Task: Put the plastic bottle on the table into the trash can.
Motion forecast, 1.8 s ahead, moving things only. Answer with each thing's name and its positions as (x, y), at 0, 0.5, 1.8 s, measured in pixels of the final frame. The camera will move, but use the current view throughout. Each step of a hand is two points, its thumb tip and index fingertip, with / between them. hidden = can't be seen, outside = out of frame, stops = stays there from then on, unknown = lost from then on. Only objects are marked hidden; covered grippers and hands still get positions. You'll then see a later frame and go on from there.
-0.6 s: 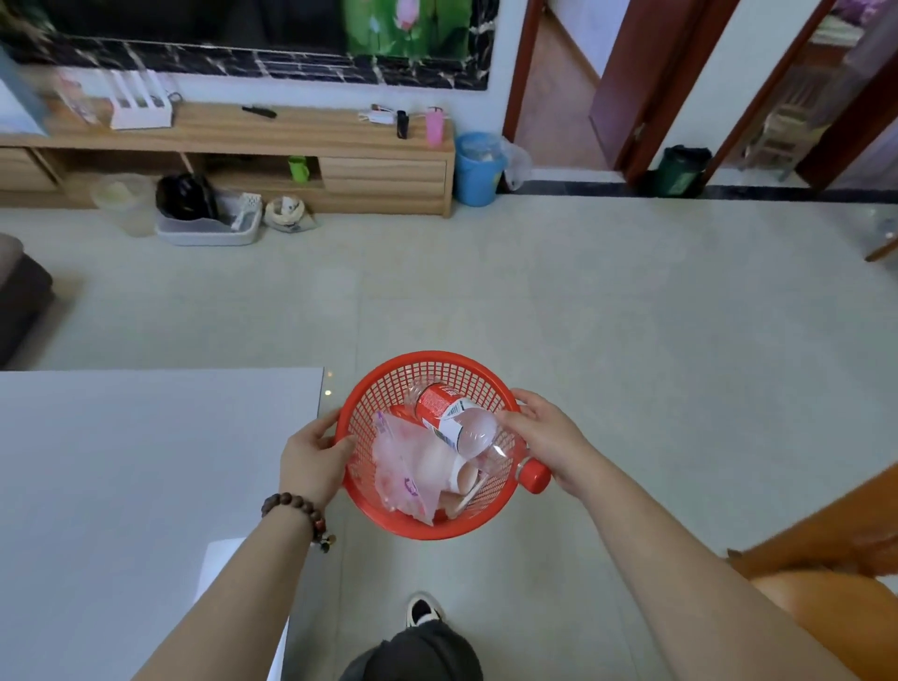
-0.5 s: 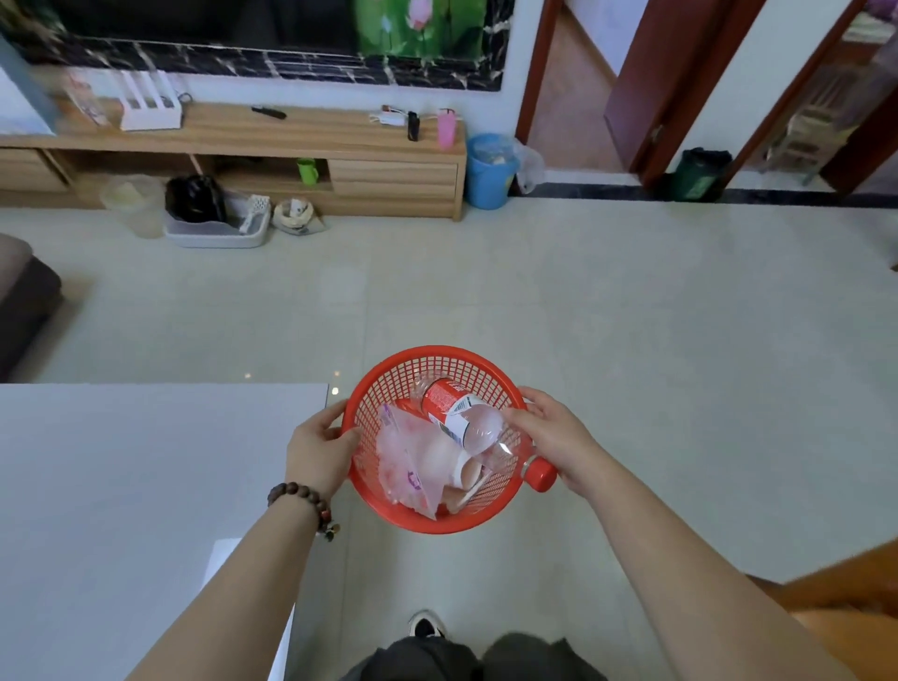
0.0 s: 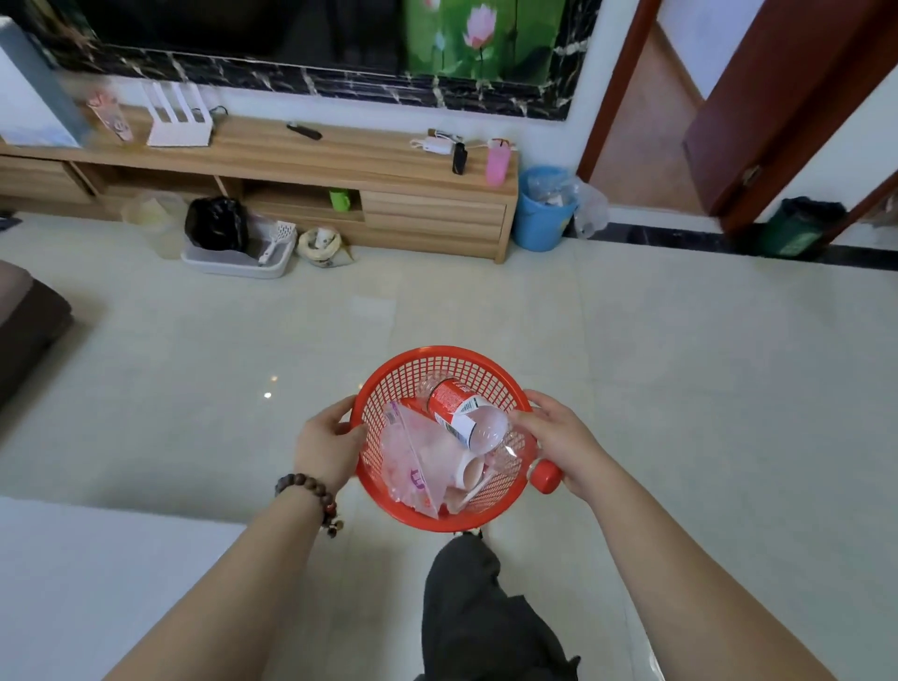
red plastic trash basket with bottle and rubbish: (441, 438) (431, 241) (382, 233)
left hand: (364, 422)/(371, 397) (374, 234)/(374, 225) (359, 232)/(355, 234)
right hand: (505, 413)/(500, 398) (470, 214)/(467, 212) (400, 226)/(398, 222)

